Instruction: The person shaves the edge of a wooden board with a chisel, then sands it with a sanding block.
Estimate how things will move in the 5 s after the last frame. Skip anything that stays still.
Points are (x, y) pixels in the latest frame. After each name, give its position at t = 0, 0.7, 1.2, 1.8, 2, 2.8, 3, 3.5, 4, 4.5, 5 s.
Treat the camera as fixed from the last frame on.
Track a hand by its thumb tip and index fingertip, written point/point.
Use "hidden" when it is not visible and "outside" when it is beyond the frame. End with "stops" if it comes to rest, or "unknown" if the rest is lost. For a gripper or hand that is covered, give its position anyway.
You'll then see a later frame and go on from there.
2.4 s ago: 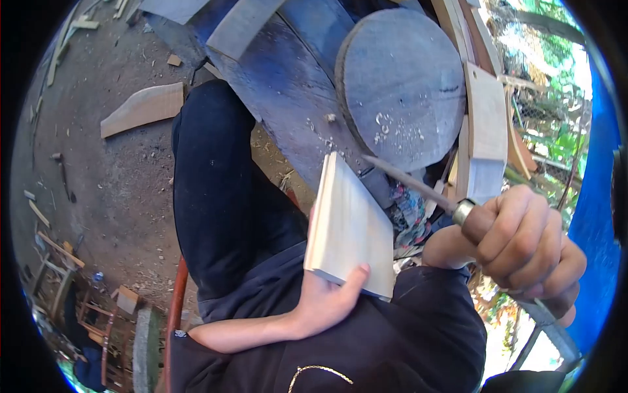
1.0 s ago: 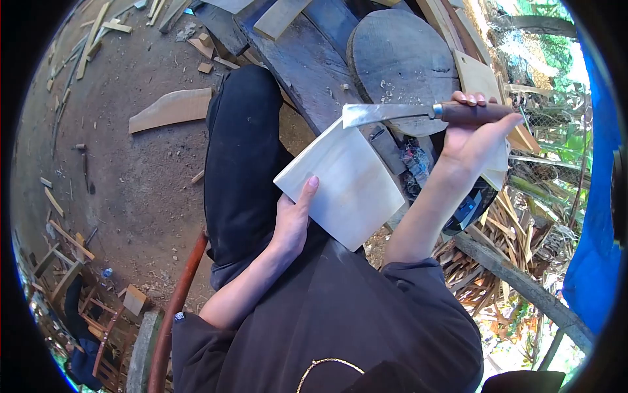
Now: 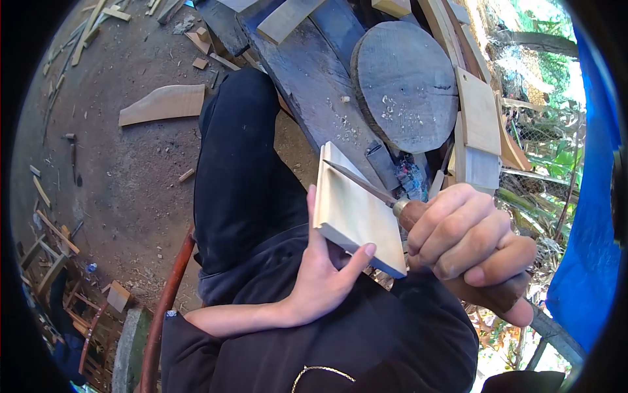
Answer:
pale square wooden board: (357, 214) (368, 181) (366, 176) stops
wide chisel with wooden handle: (404, 209) (376, 127) (361, 121) (354, 112) (346, 109) (346, 120) (373, 126) (368, 113) (364, 118) (379, 121) (378, 118)
left hand: (367, 246)/(313, 188) (414, 213)/(328, 158) (414, 208)/(330, 160) (417, 207)/(348, 161) (416, 209)/(346, 160) (415, 209)/(354, 153) (413, 211)/(354, 156) (413, 210)/(340, 154) (414, 207)/(336, 159) (417, 206)/(335, 154) (415, 209)/(335, 159)
right hand: (521, 326)/(478, 276) (540, 138)/(462, 140) (504, 132)/(430, 141) (497, 113)/(421, 124) (484, 112)/(412, 123) (500, 125)/(418, 144) (534, 136)/(454, 140) (525, 97)/(448, 120) (532, 111)/(443, 136) (539, 125)/(460, 130) (532, 122)/(455, 128)

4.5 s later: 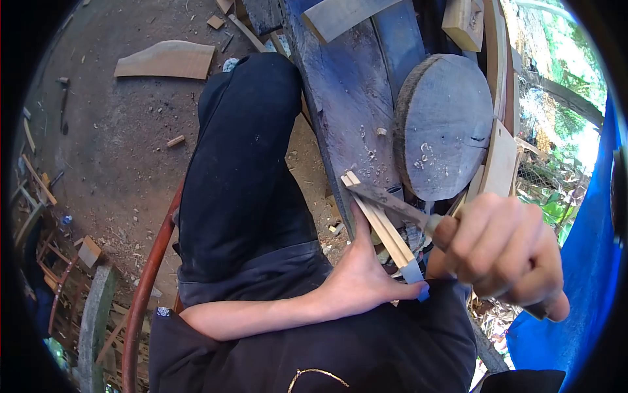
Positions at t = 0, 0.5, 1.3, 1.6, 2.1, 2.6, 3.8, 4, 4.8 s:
pale square wooden board: (385, 231) (385, 231) (388, 236) (378, 248) (337, 230) (337, 231) (335, 237) (334, 237) (338, 255)
wide chisel with wooden handle: (434, 226) (432, 214) (428, 221) (471, 218) (463, 257) (451, 231) (434, 123) (434, 121) (426, 303)
left hand: (424, 284)/(353, 193) (421, 285)/(352, 198) (419, 282)/(375, 202) (392, 304)/(389, 247) (319, 241)/(306, 217) (318, 233)/(309, 212) (314, 239)/(310, 216) (314, 239)/(311, 215) (323, 279)/(306, 217)
right hand: (556, 319)/(506, 295) (555, 305)/(502, 280) (539, 316)/(490, 291) (555, 310)/(531, 273) (528, 327)/(517, 290) (540, 258)/(516, 216) (488, 78)/(495, 84) (482, 75)/(489, 83) outside/(521, 352)

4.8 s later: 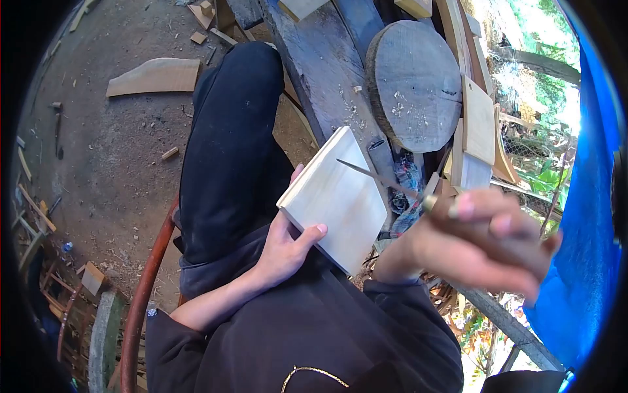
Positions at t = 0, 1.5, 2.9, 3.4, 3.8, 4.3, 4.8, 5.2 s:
pale square wooden board: (336, 199) (368, 175) (373, 163) (376, 164) (377, 164) (378, 165) (379, 167) (366, 178)
wide chisel with wooden handle: (432, 203) (441, 208) (420, 152) (412, 143) (423, 155) (417, 146) (401, 131) (443, 156)
left hand: (325, 224)/(300, 170) (399, 229)/(356, 151) (407, 224)/(365, 145) stops
right hand: (509, 315)/(554, 227) (558, 317)/(509, 312) (567, 220)/(497, 234) (556, 219)/(484, 227) (552, 221)/(479, 224) (554, 217)/(478, 216) (541, 220)/(454, 204) (568, 223)/(515, 222)

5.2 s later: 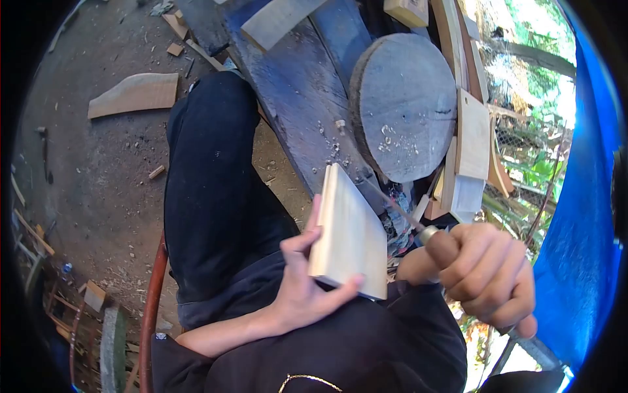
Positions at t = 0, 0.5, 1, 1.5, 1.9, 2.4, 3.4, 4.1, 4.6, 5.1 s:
pale square wooden board: (348, 234) (330, 227) (333, 231) (334, 244) (327, 236) (236, 201) (240, 176) (246, 179) stops
wide chisel with wooden handle: (428, 235) (434, 243) (423, 242) (396, 226) (355, 238) (259, 236) (256, 284) (246, 285) (255, 286) (255, 290)
left hand: (361, 280)/(320, 234) (283, 216)/(286, 226) (278, 217)/(291, 210) (281, 226)/(294, 220) (274, 240)/(281, 229) (204, 252)/(206, 232) (248, 117)/(256, 67) (250, 124)/(262, 85) stops
right hand: (539, 321)/(486, 316) (515, 321)/(509, 271) (515, 261)/(490, 229) (459, 257)/(443, 242) (380, 272)/(382, 266) (273, 274)/(281, 234) (277, 305)/(265, 286) (264, 301)/(249, 283) (275, 304)/(261, 286) (274, 308)/(259, 290)

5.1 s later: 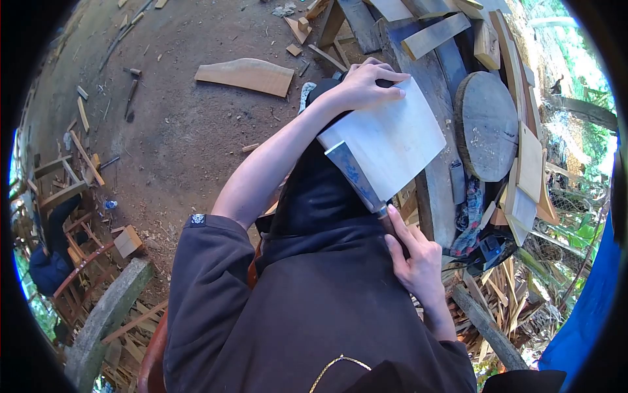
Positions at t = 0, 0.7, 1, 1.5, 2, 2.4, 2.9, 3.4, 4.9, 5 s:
wide chisel with wooden handle: (382, 211) (383, 206) (392, 220) (387, 213) (381, 213) (381, 213) (384, 211) (383, 206) (384, 206) (379, 200)
left hand: (403, 99)/(407, 79) (402, 97)/(407, 77) (406, 94)/(411, 68) (417, 128)/(427, 94) (419, 128)/(431, 95) (421, 128)/(431, 95) stops
right hand: (388, 237)/(391, 205) (390, 233)/(392, 199) (402, 249)/(404, 216) (396, 245)/(396, 212) (387, 241)/(390, 211) (385, 241)/(389, 213) (389, 239)/(393, 209) (387, 235)/(391, 202) (388, 233)/(391, 202) (384, 226)/(387, 195)

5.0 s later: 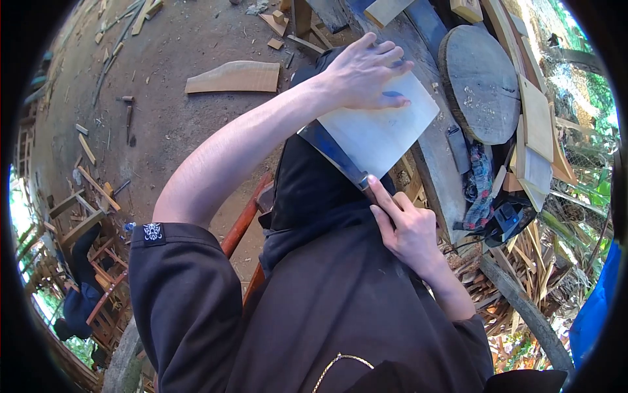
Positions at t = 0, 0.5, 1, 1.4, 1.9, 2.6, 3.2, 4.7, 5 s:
pale square wooden board: (373, 120) (371, 116) (369, 117) (365, 115) (379, 106) (368, 105) (354, 135) (341, 138) (345, 135)
wide chisel with wooden handle: (364, 183) (362, 180) (517, 114) (506, 116) stops
small dark grey sanding block: (458, 149) hidden hidden hidden (482, 170) (471, 140) (439, 106) (343, 62) (318, 73)
left hand: (406, 98)/(410, 59) (397, 97)/(402, 61) (371, 110)/(352, 67) (348, 111)/(322, 73) (346, 96)/(334, 61) (344, 118)/(312, 101) (333, 98)/(328, 84) (328, 139)/(317, 121) (324, 140)/(312, 117)
right hand: (376, 209)/(371, 176) (376, 207)/(372, 172) (512, 130)/(524, 118) (499, 125)/(510, 125) (488, 159)/(491, 156) (476, 146)/(473, 140) (441, 124)/(455, 93) (345, 76)/(348, 49) (336, 88)/(341, 62)

